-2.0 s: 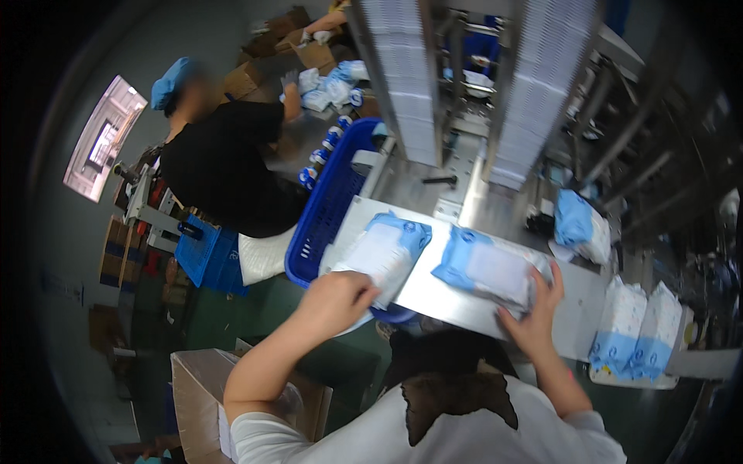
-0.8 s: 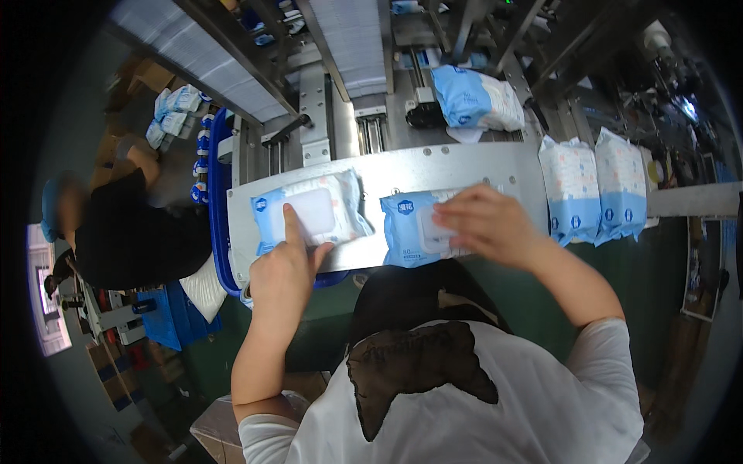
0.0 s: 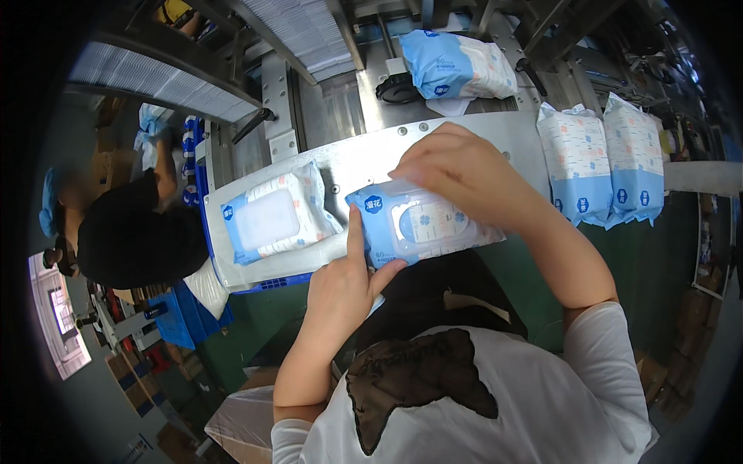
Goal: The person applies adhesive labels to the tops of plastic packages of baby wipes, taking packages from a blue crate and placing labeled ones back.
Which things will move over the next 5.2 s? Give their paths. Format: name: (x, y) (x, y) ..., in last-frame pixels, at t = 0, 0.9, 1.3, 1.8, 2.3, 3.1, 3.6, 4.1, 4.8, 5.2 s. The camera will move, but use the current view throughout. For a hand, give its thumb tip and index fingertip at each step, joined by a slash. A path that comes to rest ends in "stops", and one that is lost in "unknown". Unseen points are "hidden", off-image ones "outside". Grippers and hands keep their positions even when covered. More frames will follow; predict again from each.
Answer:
roll of adhesive labels: (367, 306) (244, 278) (243, 287) (242, 289) (214, 347) (287, 339) (293, 287) (322, 279) (226, 330) (278, 343)
BABY WIPES label sticker: hidden hidden hidden hidden (206, 345) (324, 281) (289, 189) (337, 231) (228, 320) (301, 298)
BABY WIPES label sticker: hidden hidden hidden hidden hidden (283, 334) (276, 245) (318, 289) hidden hidden
left hand: (401, 265)/(345, 210) (275, 252)/(237, 193) (278, 268)/(242, 206) (279, 269)/(242, 207) (243, 371)/(210, 306) (291, 369)/(302, 295) (297, 304)/(285, 239) (338, 317)/(330, 251) (250, 364)/(220, 305) (307, 334)/(317, 287)
right hand: (408, 185)/(402, 173) (278, 228)/(260, 209) (247, 173)/(273, 181) (287, 248)/(261, 242) (258, 364)/(224, 289) (381, 176)/(359, 139) (324, 241)/(310, 202) (345, 281)/(328, 226) (582, 141)/(564, 127) (332, 274)/(325, 272)

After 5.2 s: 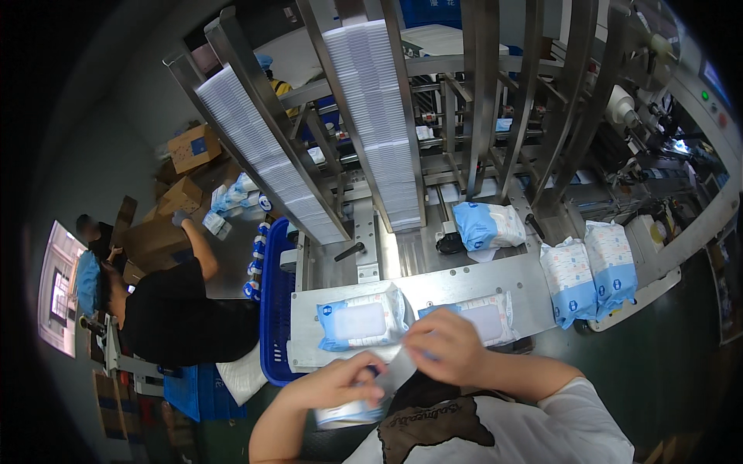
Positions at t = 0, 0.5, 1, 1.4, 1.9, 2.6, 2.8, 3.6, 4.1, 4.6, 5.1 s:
blue and white baby wipes pack: (474, 321) (474, 321) (474, 321) (474, 321) (462, 328) stops
roll of adhesive labels: (351, 404) (369, 394) (382, 391) (390, 401) (396, 392) (398, 391) (399, 392) (371, 373) (372, 390) (354, 391) (296, 414)
BABY WIPES label sticker: (383, 367) (420, 358) (439, 360) (468, 352) (478, 330) (476, 329) (476, 330) (476, 324) (469, 324) stops
BABY WIPES label sticker: hidden hidden hidden hidden hidden hidden hidden hidden (397, 374) (393, 353) (296, 410)
left hand: (379, 396)/(388, 368) (404, 366)/(407, 375) (423, 370)/(424, 374) (434, 377)/(431, 377) (432, 367)/(432, 347) (433, 366)/(431, 345) (433, 367)/(432, 343) (436, 379)/(453, 334) (382, 410)/(373, 337) (368, 404)/(355, 338) (310, 417)/(310, 403)
right hand: (411, 348)/(411, 343) (439, 362)/(428, 341) (459, 365)/(457, 339) (487, 347)/(491, 344) (495, 324)/(499, 322) (494, 324)/(498, 323) (492, 324)/(497, 323) (464, 370)/(465, 320) (405, 391)/(385, 351) (390, 360)/(392, 338) (415, 310)/(413, 315)

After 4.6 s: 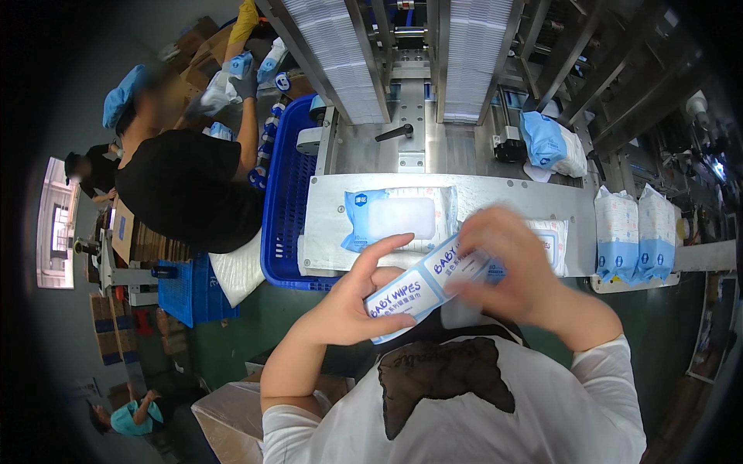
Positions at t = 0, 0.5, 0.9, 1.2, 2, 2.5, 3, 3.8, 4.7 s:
blue and white baby wipes pack: (401, 219) (401, 219) (401, 219) (401, 219) (404, 221) (405, 221) (402, 221) (397, 219) (441, 224)
blue and white baby wipes pack: (532, 248) (532, 248) (532, 248) (532, 248) (532, 248) (532, 248) (532, 248) (532, 248) (494, 221)
roll of adhesive labels: (397, 309) (311, 331) (330, 320) (318, 305) (332, 275) (335, 276) (334, 277) (305, 262) (389, 302)
BABY WIPES label sticker: (457, 264) (311, 326) (344, 279) (349, 261) (419, 221) (418, 221) (418, 222) (409, 219) (462, 219)
left hand: (410, 326)/(409, 237) (329, 336)/(332, 318) (352, 333)/(355, 290) (332, 280)/(352, 277) (365, 249)/(360, 224) (367, 247)/(362, 222) (365, 251)/(359, 220) (364, 275)/(372, 224) (417, 280)/(407, 277)
right hand: (453, 274)/(463, 245) (486, 215)/(481, 220) (377, 286)/(360, 273) (375, 248)/(370, 233) (437, 220)/(444, 220) (436, 218)/(442, 218) (436, 219)/(441, 221) (431, 271)/(432, 201) (495, 226)/(494, 198)

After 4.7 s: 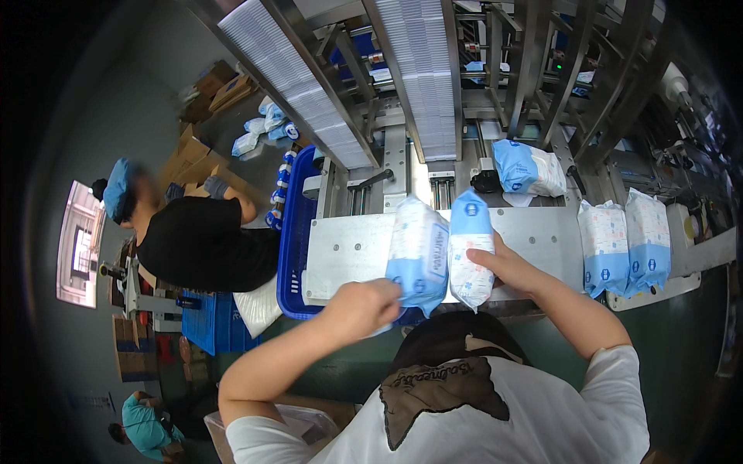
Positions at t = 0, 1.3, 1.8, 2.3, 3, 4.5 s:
blue and white baby wipes pack: (418, 255) (410, 263) (251, 245) (272, 214) (268, 178) hidden
blue and white baby wipes pack: (470, 249) (452, 242) (267, 218) (285, 194) (283, 166) hidden
roll of adhesive labels: (374, 325) (396, 328) (274, 290) (298, 234) (303, 226) (378, 213)
left hand: (398, 306)/(390, 303) (419, 276)/(407, 251) (260, 247)/(268, 241) (277, 211)/(286, 216) (301, 207)/(296, 201) (312, 246)/(312, 246)
right hand: (468, 254)/(475, 228) (469, 245)/(459, 219) (264, 227)/(277, 203) (280, 192)/(285, 186) (286, 184)/(274, 165) (366, 215)/(374, 210)

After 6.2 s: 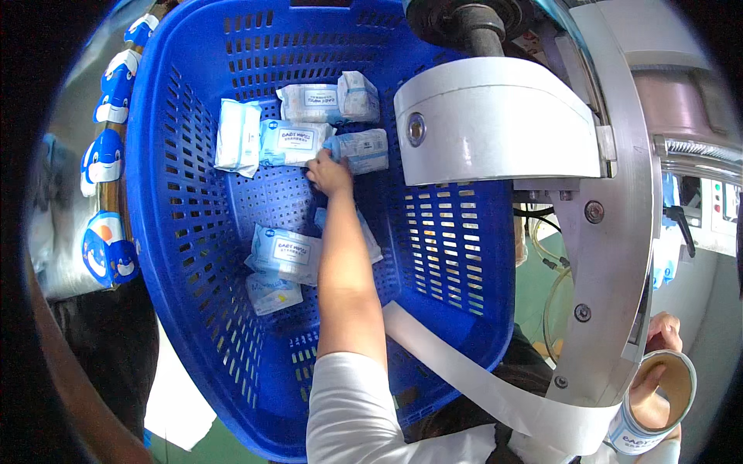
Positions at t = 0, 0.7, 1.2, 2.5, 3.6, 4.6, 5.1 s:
roll of adhesive labels: (654, 403) (653, 396) (654, 401) (638, 383) (636, 247) (659, 260) (659, 260)
blue and white baby wipes pack: (359, 152) (379, 192) (381, 202) (389, 257) (603, 333) (662, 298) (673, 295)
blue and white baby wipes pack: (354, 235) (354, 235) (354, 235) (344, 296) (609, 285) (644, 363) (644, 368)
left hand: (344, 159)/(329, 154) (394, 222)/(389, 211) (364, 185)/(353, 178) (377, 249)/(368, 258) (601, 386)/(593, 332) (616, 385)/(637, 365) (586, 404)/(643, 354)
right hand: (657, 373)/(670, 322) (655, 366)/(661, 320) (654, 364)/(656, 320) (650, 355)/(642, 315) (636, 234)/(637, 221) (628, 313)/(660, 280) (616, 376)/(644, 368)

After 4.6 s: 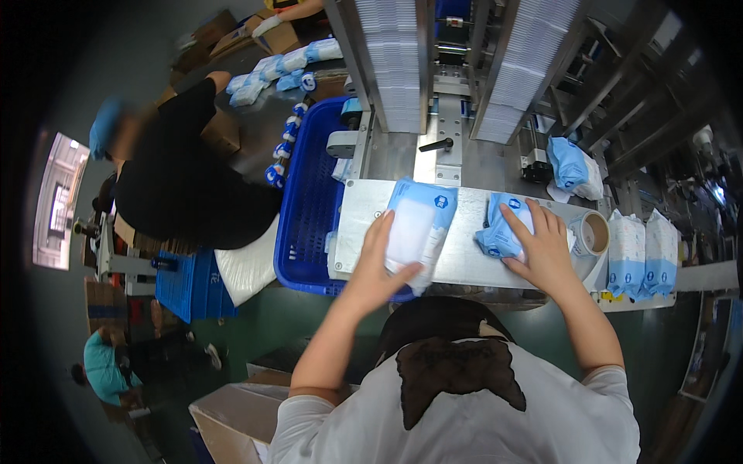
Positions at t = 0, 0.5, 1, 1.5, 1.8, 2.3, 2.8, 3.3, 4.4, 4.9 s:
roll of adhesive labels: (589, 234) (589, 234) (589, 234) (589, 234) (589, 234) (589, 234) (589, 234) (589, 234) (570, 297) (555, 318)
blue and white baby wipes pack: (513, 229) (524, 222) (524, 222) (524, 222) (524, 222) (499, 250) (516, 260) (509, 258) (517, 253) (517, 253)
blue and white baby wipes pack: (416, 232) (421, 241) (416, 248) (411, 246) (413, 244) (411, 237) stops
left hand: (420, 270)/(390, 214) (395, 275)/(395, 210) (396, 280)/(382, 216) (396, 285)/(381, 220) (393, 282)/(381, 221) (415, 299)/(410, 202) (473, 290)/(473, 229) (473, 303)/(467, 235) (581, 310)/(587, 254) (570, 313)/(576, 298)
right hand: (511, 267)/(506, 211) (439, 279)/(416, 237) (417, 214)/(415, 216) (415, 215)/(407, 215) (429, 295)/(410, 262) (511, 281)/(510, 227) (513, 214)/(511, 230) (511, 285)/(505, 264) (609, 308)/(620, 269) (583, 313)/(580, 313)

